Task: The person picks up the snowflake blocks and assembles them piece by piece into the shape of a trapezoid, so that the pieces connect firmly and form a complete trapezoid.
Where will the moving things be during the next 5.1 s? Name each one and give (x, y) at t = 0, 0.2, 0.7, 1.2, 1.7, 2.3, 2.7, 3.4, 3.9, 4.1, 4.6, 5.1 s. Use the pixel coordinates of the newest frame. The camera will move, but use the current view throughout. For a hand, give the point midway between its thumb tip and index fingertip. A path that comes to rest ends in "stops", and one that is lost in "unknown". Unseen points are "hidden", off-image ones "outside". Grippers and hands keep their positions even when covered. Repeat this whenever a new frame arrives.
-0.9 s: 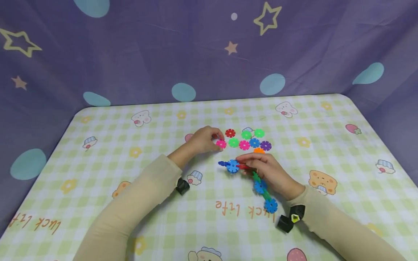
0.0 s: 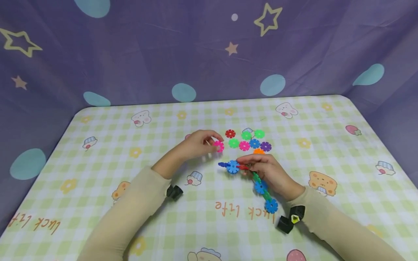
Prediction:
pink snowflake block: (219, 146) (215, 155) (211, 162) (213, 162) (214, 161) (214, 164) (215, 160) (216, 166) (217, 165) (218, 168) (219, 171) (220, 172)
left hand: (216, 146) (210, 153) (207, 160) (209, 158) (207, 160) (206, 164) (208, 158) (210, 161) (211, 162) (211, 165) (211, 168) (212, 171)

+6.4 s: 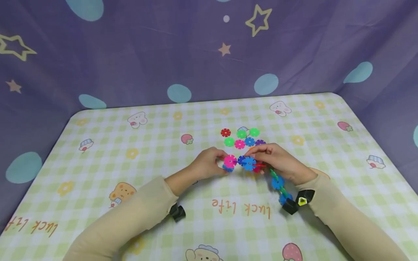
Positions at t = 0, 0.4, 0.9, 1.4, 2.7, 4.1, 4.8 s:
multicolored snowflake block chain: (249, 164) (249, 164) (249, 162) (249, 164) (241, 169) (248, 174) (243, 180)
pink snowflake block: (230, 161) (230, 162) (231, 159) (231, 160) (224, 162) (239, 157) (237, 161)
light blue snowflake block: (227, 168) (227, 169) (223, 163) (217, 160) (213, 157) (219, 158) (221, 159)
left hand: (225, 168) (224, 169) (220, 166) (212, 161) stops
right hand: (244, 156) (243, 156) (244, 153) (243, 158) (232, 162) stops

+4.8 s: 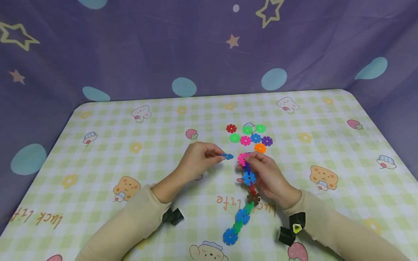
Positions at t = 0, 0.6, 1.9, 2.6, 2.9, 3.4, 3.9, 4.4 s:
light blue snowflake block: (227, 156) (230, 159) (235, 162) (236, 163) (239, 162) (241, 159) stops
left hand: (220, 157) (222, 157) (227, 166) (229, 166) (222, 183) (229, 219) (227, 171) (226, 129)

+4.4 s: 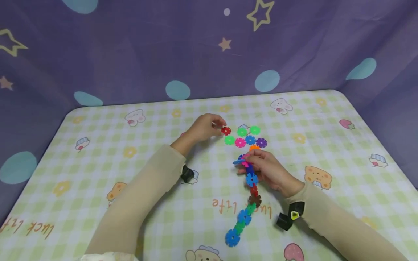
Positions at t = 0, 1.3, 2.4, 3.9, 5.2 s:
red snowflake block: (226, 130) (219, 131) (223, 165) (224, 165) (227, 163)
left hand: (220, 131) (216, 133) (217, 166) (219, 165) (220, 161)

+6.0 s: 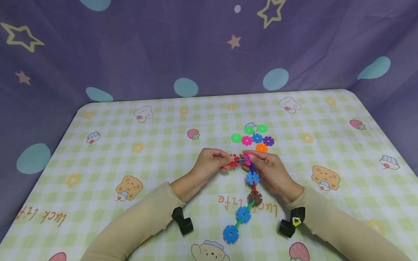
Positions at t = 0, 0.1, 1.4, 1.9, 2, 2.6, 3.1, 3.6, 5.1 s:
multicolored snowflake block chain: (253, 178) (253, 177) (255, 175) (255, 177) (254, 177) (254, 179) (255, 186) (257, 187) (258, 188)
pink snowflake block: (248, 159) (248, 159) (251, 156) (249, 158) (249, 159) (248, 160) (256, 163) (258, 165) (257, 167)
light blue snowflake block: (241, 159) (241, 159) (245, 156) (243, 159) (243, 160) (242, 161) (245, 163) (249, 166) (249, 168)
red snowflake block: (234, 160) (234, 160) (233, 158) (234, 162) (233, 162) (234, 165) (236, 166) (239, 164) (239, 169)
light green snowflake block: (236, 138) (236, 138) (236, 138) (236, 138) (236, 138) (236, 138) (236, 138) (236, 138) (225, 155)
left hand: (228, 159) (228, 158) (228, 156) (230, 158) (230, 158) (231, 160) (235, 158) (231, 138) (222, 157)
right hand: (242, 154) (242, 154) (244, 151) (242, 153) (242, 154) (241, 155) (237, 162) (236, 165) (235, 169)

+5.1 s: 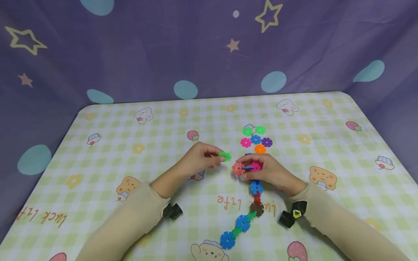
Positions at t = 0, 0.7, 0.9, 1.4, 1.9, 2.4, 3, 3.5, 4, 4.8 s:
multicolored snowflake block chain: (257, 188) (257, 183) (256, 183) (257, 183) (257, 184) (257, 187) (263, 190) (263, 190) (263, 192) (267, 192)
light blue snowflake block: (248, 168) (250, 163) (249, 163) (250, 163) (250, 164) (250, 166) (251, 171) (252, 172) (252, 173) (256, 171)
red snowflake block: (238, 169) (240, 163) (240, 163) (240, 163) (241, 163) (241, 166) (242, 172) (243, 174) (243, 174) (248, 170)
light green snowflake block: (225, 156) (226, 159) (228, 161) (230, 161) (231, 162) (233, 166) (233, 174) (234, 176) (234, 177) (240, 171)
dark blue snowflake block: (248, 154) (248, 154) (248, 154) (248, 154) (248, 154) (248, 154) (248, 154) (248, 154) (248, 156) (238, 155)
left hand: (221, 158) (221, 160) (221, 162) (224, 163) (225, 164) (226, 169) (228, 168) (240, 157) (244, 158) (233, 152)

